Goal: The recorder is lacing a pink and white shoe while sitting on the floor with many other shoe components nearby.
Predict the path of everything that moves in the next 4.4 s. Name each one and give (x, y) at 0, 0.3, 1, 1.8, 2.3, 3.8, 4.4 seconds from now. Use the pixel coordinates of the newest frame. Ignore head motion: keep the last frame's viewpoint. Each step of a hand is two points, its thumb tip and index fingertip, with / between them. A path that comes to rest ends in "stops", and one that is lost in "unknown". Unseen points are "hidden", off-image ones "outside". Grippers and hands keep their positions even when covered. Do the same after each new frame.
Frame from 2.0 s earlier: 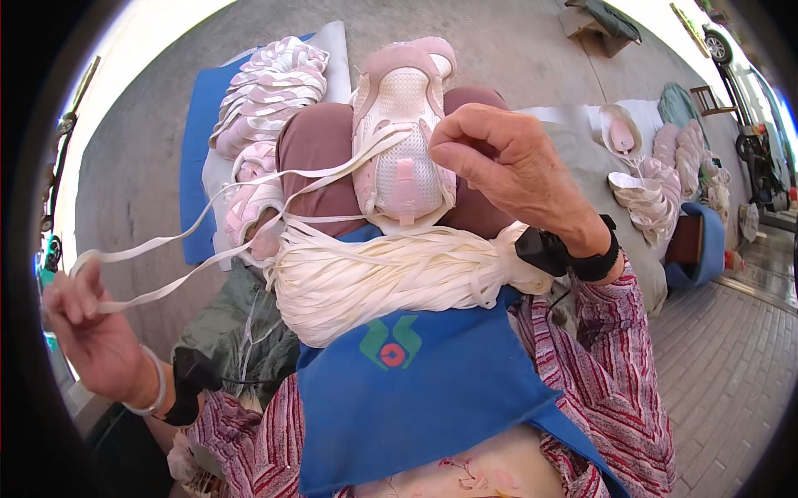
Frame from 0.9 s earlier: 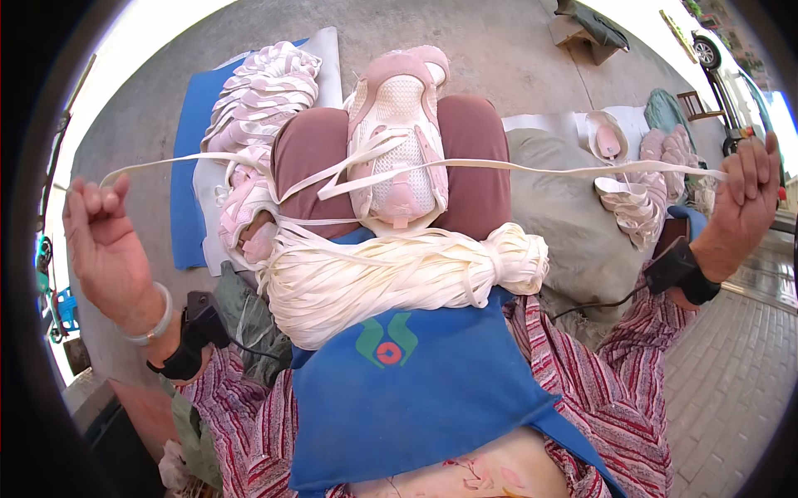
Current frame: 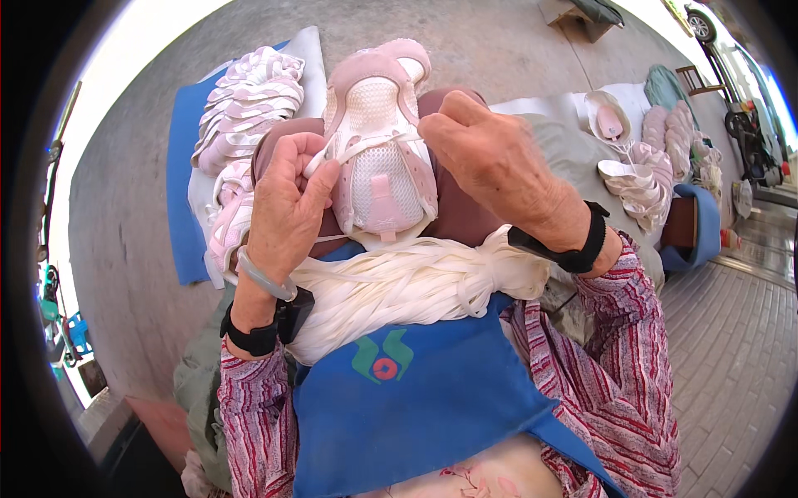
pink and white shoe upper: (379, 149) (379, 149) (379, 149) (379, 149) (379, 156) (396, 143) (395, 145)
white flat shoelace: (372, 142) (376, 147) (376, 141) (376, 138) (369, 142) (394, 126) (395, 127)
left hand: (327, 158)/(329, 146) (338, 170)/(334, 167) (327, 164)/(328, 160) (338, 140)/(332, 145) (347, 143)/(335, 142) (395, 135)/(366, 138) (394, 143)/(375, 143)
right hand: (434, 151)/(432, 138) (457, 154)/(447, 136) (424, 181)/(412, 163) (429, 134)/(429, 129) (416, 134)/(419, 133) (425, 157)/(425, 134) (433, 155)/(420, 129)

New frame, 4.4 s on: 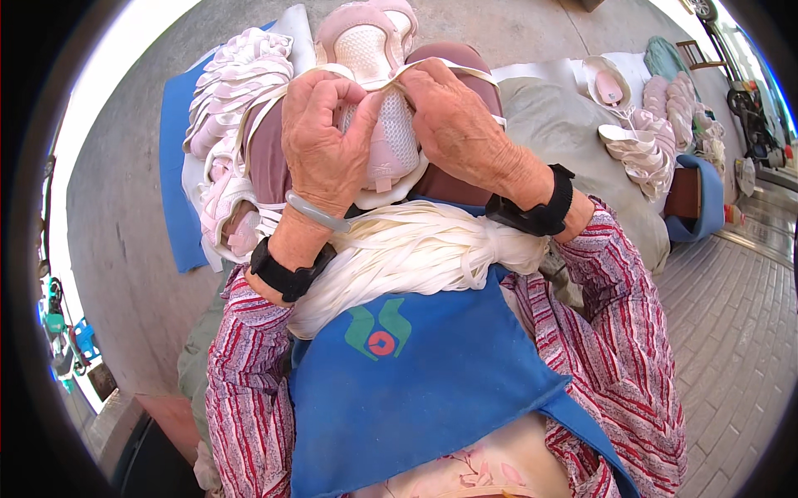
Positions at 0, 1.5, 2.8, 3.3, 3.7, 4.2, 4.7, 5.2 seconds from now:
pink and white shoe upper: (380, 106) (359, 100) (352, 89) (353, 117) (351, 115) (364, 102) stops
white flat shoelace: (377, 85) (332, 79) (333, 84) (334, 90) (331, 98) (348, 94) (358, 93) (361, 90)
left hand: (377, 101)/(356, 102) (343, 141)/(328, 90) (330, 119)/(325, 82) (320, 110)/(321, 88) (326, 116)/(306, 103) (379, 113)/(417, 144) (517, 370)/(521, 342) (358, 131)/(393, 152)
right hand: (419, 111)/(404, 85) (378, 116)/(365, 98) (346, 136)/(362, 127) (339, 109)/(361, 100) (370, 169)/(397, 163) (420, 376)/(446, 348) (449, 183)/(428, 214) (403, 271)/(389, 256)

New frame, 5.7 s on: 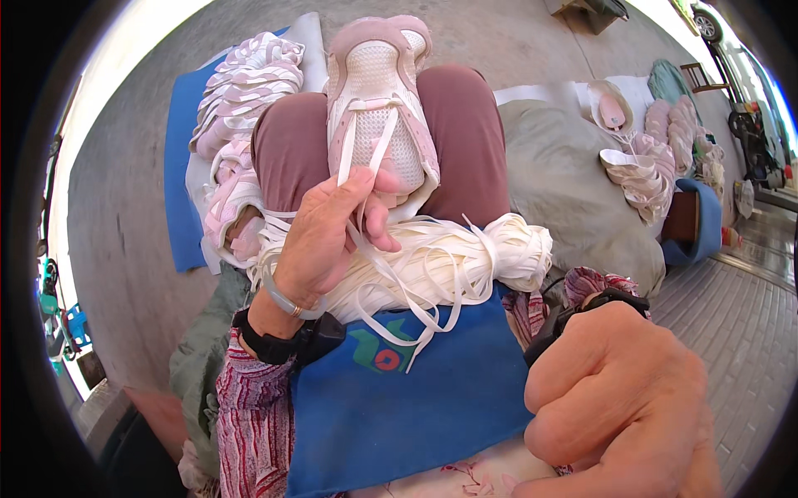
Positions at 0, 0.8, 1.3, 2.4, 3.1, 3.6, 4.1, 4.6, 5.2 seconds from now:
white flat shoelace: (373, 106) (372, 108) (372, 108) (370, 104) (352, 110) (377, 116) (378, 104) (372, 110) (376, 113)
left hand: (359, 166)/(394, 188) (365, 179)/(400, 205) (367, 179)/(398, 207) (321, 185)/(348, 228) (104, 124)/(119, 163) unknown
right hand: (535, 482)/outside (408, 109)/(409, 104) (418, 102)/(408, 89) (419, 154)/(425, 136) (549, 478)/(500, 468) (510, 81)/(476, 90) (377, 216)/(362, 229) (388, 237)/(397, 240) (511, 94)/(499, 106)

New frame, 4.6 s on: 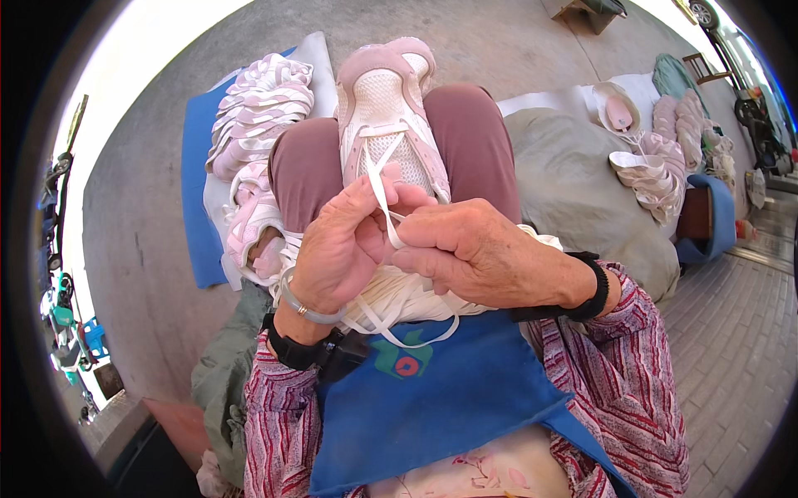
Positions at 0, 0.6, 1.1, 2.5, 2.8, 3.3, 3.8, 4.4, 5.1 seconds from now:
left hand: (359, 180)/(390, 196) (117, 321)/(117, 315) (143, 261)/(145, 231) (329, 172)/(327, 164) (330, 161)/(331, 153) (332, 151)/(332, 146) (349, 151)/(343, 146) (344, 152)/(338, 136) (352, 169)/(355, 143)
right hand: (404, 253)/(412, 255) (516, 106)/(505, 119) (493, 117)/(491, 108) (493, 174)/(494, 167) (482, 196)/(476, 186) (478, 210)/(476, 203) (472, 165)/(468, 158) (465, 154)/(459, 144) (424, 141)/(428, 134)

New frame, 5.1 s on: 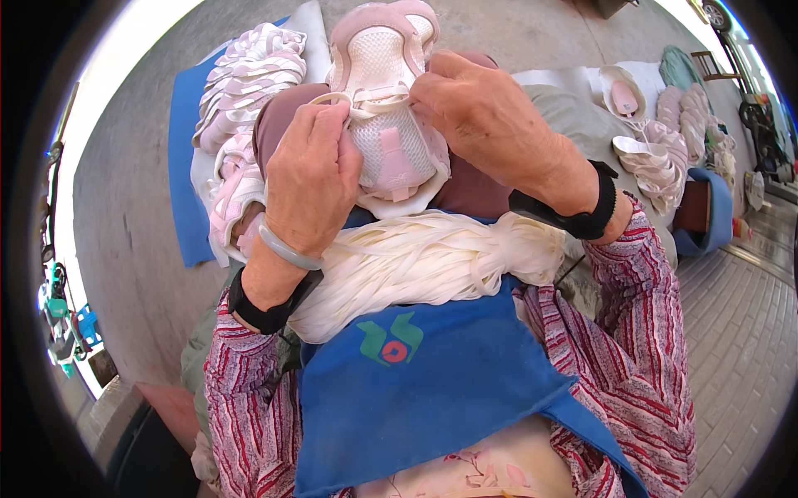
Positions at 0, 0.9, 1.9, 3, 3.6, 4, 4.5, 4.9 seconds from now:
pink and white shoe upper: (385, 115) (385, 104) (376, 110) (376, 110) (392, 102) (383, 104) (383, 104) (373, 100)
white flat shoelace: (380, 106) (385, 86) (345, 95) (386, 101) (395, 97) (389, 100) (381, 100) (372, 91)
left hand: (345, 135)/(350, 106) (347, 117)/(357, 99) (524, 342)/(555, 346) (518, 298)/(508, 304) (362, 104)/(359, 100) (352, 138)/(356, 164) (389, 151)/(405, 173) (368, 129)/(388, 154)
right hand: (425, 106)/(429, 100) (434, 109)/(422, 83) (439, 199)/(439, 191) (412, 168)/(402, 201) (407, 171)/(397, 191) (408, 206)/(427, 235) (441, 172)/(452, 143) (432, 139)/(433, 108)

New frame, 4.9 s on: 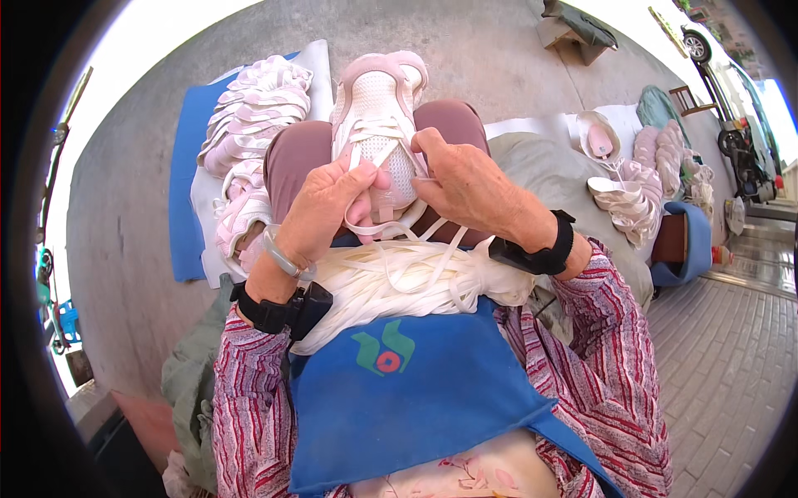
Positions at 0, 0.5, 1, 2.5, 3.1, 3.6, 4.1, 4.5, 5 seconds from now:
left hand: (371, 163)/(385, 187) (408, 257)/(412, 262) (355, 189)/(376, 208) (318, 200)/(326, 182) (330, 175)/(334, 170) (334, 156)/(336, 156) (335, 151)/(339, 155) (339, 146)/(337, 146) (341, 145)/(342, 146)
right hand: (422, 177)/(425, 150) (387, 221)/(394, 226) (380, 258)/(389, 256) (468, 195)/(462, 180) (459, 193)/(458, 184) (451, 173)/(448, 166) (434, 155)/(432, 147) (429, 146)/(432, 141) (441, 146)/(441, 143)

